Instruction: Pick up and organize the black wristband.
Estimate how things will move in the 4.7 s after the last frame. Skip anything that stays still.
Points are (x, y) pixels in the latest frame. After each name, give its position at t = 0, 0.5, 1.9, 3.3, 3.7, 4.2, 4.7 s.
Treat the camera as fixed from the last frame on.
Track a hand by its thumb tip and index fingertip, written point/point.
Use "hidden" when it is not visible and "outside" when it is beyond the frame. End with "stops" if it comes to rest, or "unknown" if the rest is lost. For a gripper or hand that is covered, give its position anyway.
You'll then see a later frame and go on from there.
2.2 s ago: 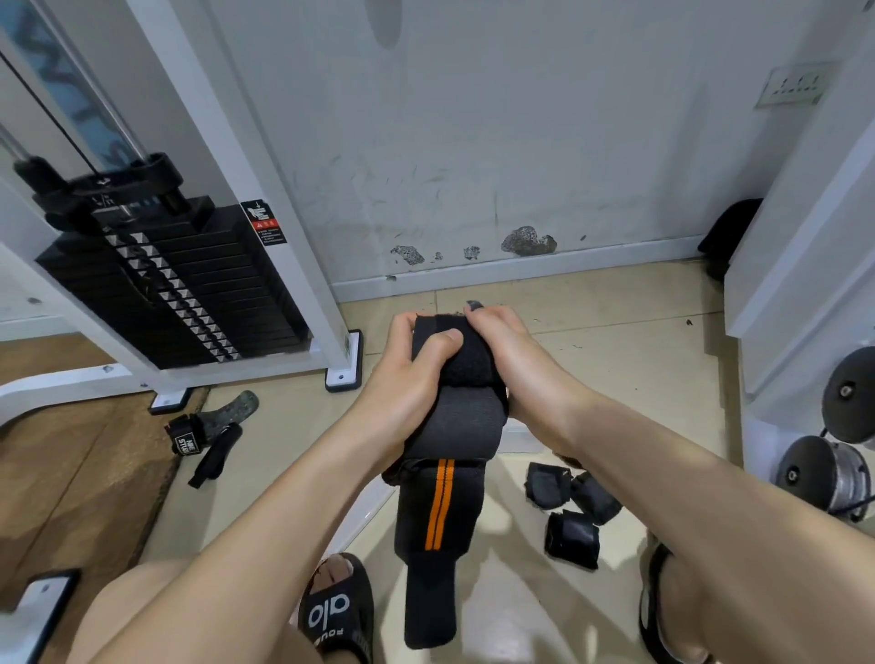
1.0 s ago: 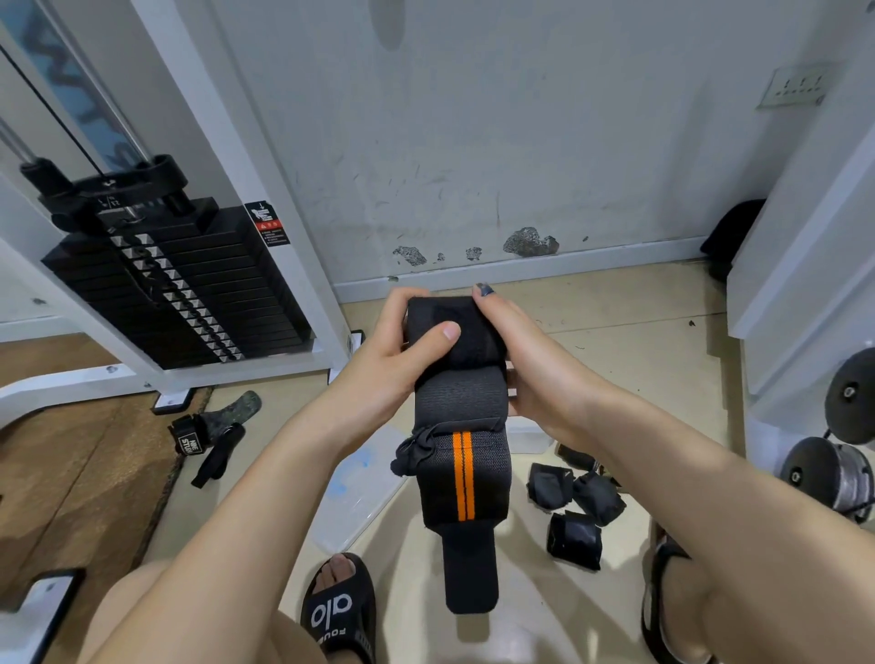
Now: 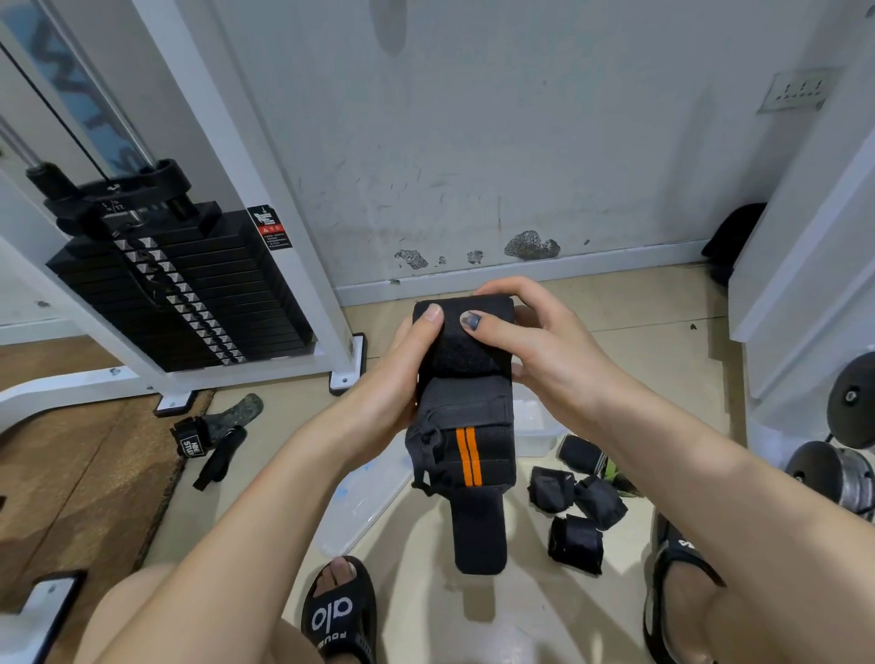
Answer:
black wristband with orange stripes: (463, 390) (457, 375) (478, 364) (475, 354) (478, 350) (480, 347) (465, 355)
left hand: (445, 302)/(466, 312) (437, 332)/(454, 322) (458, 369)/(423, 358) (468, 388)/(461, 383) (460, 368)/(467, 376) (472, 378)/(432, 328) (469, 373)/(459, 334)
right hand: (459, 322)/(468, 302) (458, 348)/(462, 296) (487, 315)/(485, 297) (481, 322)/(490, 300) (490, 309)/(495, 291) (497, 306)/(500, 285) (474, 337)/(480, 282)

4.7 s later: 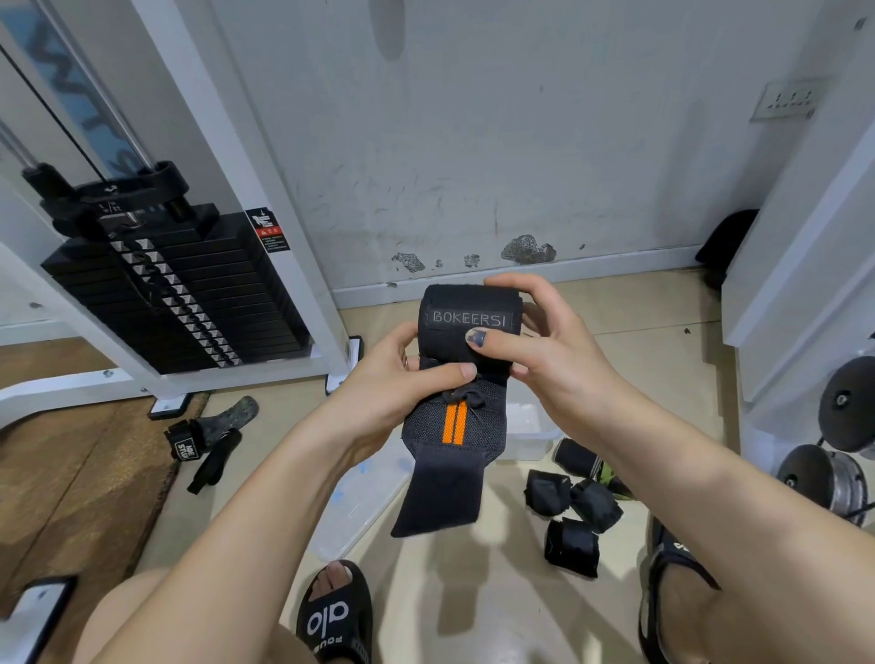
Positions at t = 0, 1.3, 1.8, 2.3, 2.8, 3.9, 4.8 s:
black wristband with orange stripes: (465, 359) (468, 353) (461, 354) (451, 354) (439, 338) (459, 377) (535, 457)
left hand: (468, 377)/(458, 338) (434, 349)/(459, 319) (438, 344)/(454, 315) (446, 323)/(450, 324) (434, 324)/(418, 302) (452, 343)/(477, 354) (554, 423)/(536, 440)
right hand: (474, 340)/(480, 286) (470, 322)/(467, 296) (470, 348)/(466, 311) (468, 366)/(458, 301) (467, 383)/(476, 344) (449, 347)/(462, 317) (564, 394)/(530, 437)

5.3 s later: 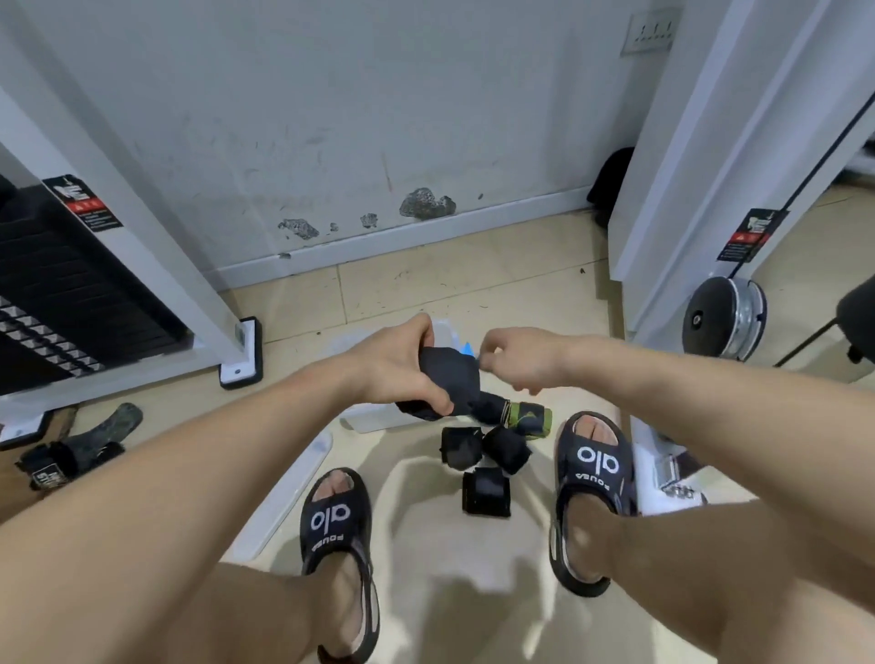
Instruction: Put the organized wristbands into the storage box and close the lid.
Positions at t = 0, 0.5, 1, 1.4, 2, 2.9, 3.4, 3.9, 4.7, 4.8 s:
black wristband with orange stripes: (444, 381) (437, 360) (382, 357) (373, 377) (378, 376) (374, 366) stops
green and black wristband: (528, 419) (519, 413) (514, 338) (413, 370) (418, 368) (426, 364) stops
rolled black wristband: (461, 448) (461, 448) (461, 448) (461, 448) (461, 448) (472, 444) (462, 437) (390, 371) (375, 401) (375, 400)
rolled black wristband: (485, 493) (485, 493) (485, 493) (485, 493) (485, 493) (485, 493) (485, 493) (476, 503) (427, 393) (427, 394)
left hand: (450, 411)/(426, 356) (432, 382)/(430, 352) (374, 368)/(373, 346) (358, 383)/(365, 366) (356, 386)/(368, 370) (468, 450)/(472, 419) (463, 444)/(465, 422) (394, 391)/(395, 358) (366, 407)/(375, 386) (367, 407)/(379, 385)
right hand: (480, 354)/(484, 360) (532, 416)/(523, 403) (515, 354)/(519, 335) (421, 375)/(415, 356) (439, 375)/(424, 353) (497, 448)/(498, 422) (499, 450)/(502, 431) (483, 495)/(474, 474) (432, 388)/(427, 380) (432, 388)/(426, 379)

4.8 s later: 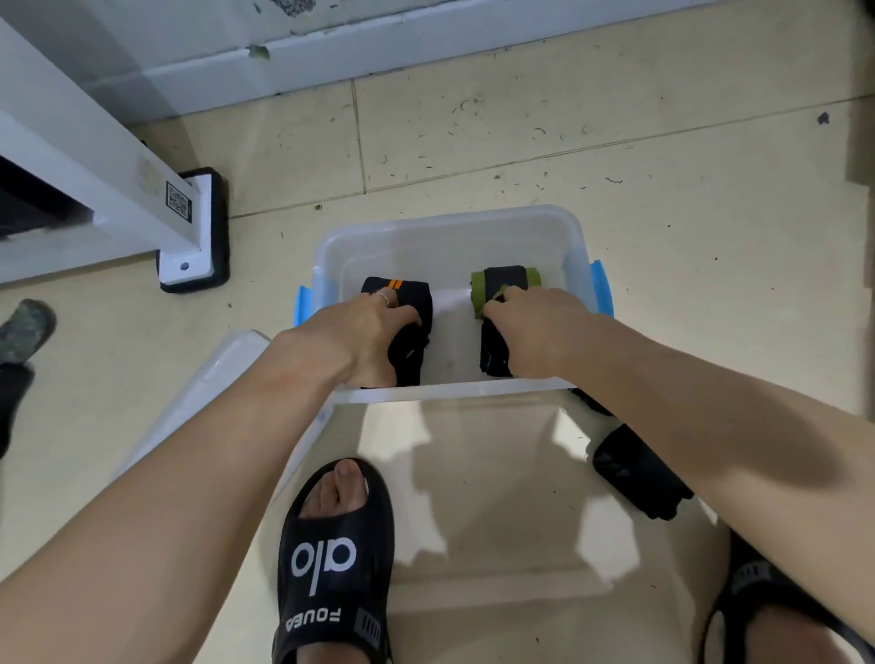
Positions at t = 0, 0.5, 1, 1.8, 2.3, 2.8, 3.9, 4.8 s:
rolled black wristband: (641, 472) (641, 472) (641, 472) (641, 472) (666, 487) (584, 299) (408, 317) (378, 315)
black wristband with gray edge: (592, 401) (592, 401) (592, 401) (592, 401) (601, 382) (651, 196) (493, 304) (508, 299)
left hand: (391, 369)/(413, 324) (397, 364)/(419, 317) (431, 357)/(392, 338) (596, 356)/(599, 338) (633, 473)/(638, 461) (573, 346)/(579, 276) (428, 347)/(415, 285) (427, 332)/(416, 301)
right hand: (513, 346)/(501, 323) (514, 338)/(503, 334) (524, 334)/(512, 332) (705, 310)/(693, 287) (620, 405)/(611, 377) (656, 226)/(662, 167) (497, 316)/(471, 295) (472, 341)/(488, 310)

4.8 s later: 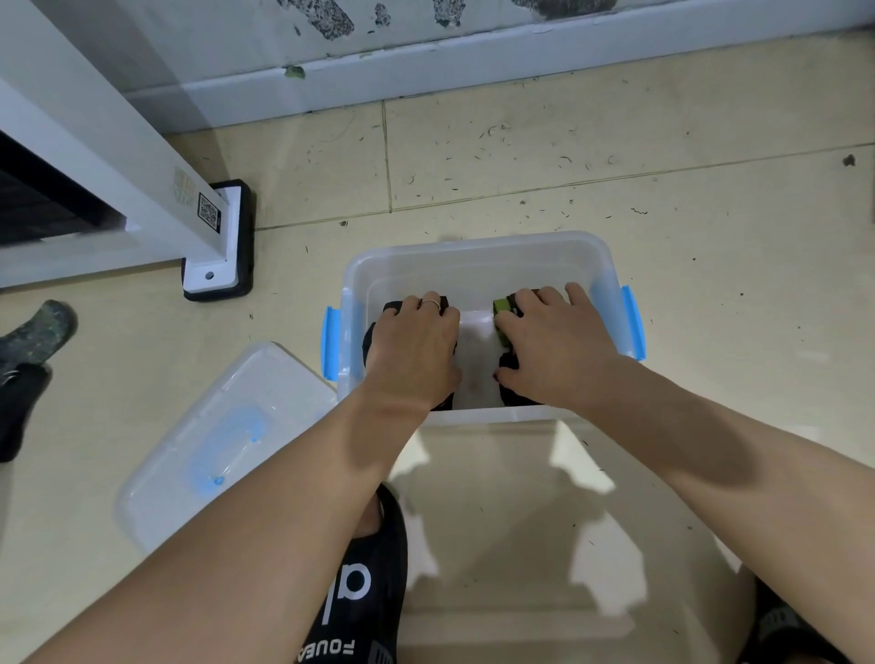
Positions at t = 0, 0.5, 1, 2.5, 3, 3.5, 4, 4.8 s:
rolled black wristband: (403, 335) (401, 336) (397, 353) hidden hidden hidden hidden hidden
clear plastic lid with blue handle: (228, 448) (228, 448) (228, 448) (297, 241) (498, 312) (483, 331) stops
left hand: (451, 354)/(441, 323) (441, 356)/(438, 324) (311, 289)/(296, 265) (465, 227)/(443, 202) (386, 305)/(332, 268) (377, 347)/(340, 335) (360, 335)/(344, 332) (353, 341)/(340, 334)
right hand: (497, 366)/(513, 336) (520, 363)/(517, 339) (399, 296)/(393, 258) (397, 148)/(369, 177) (613, 242)/(604, 263) (588, 271)/(593, 280) (604, 266)/(604, 280) (616, 268)/(620, 267)

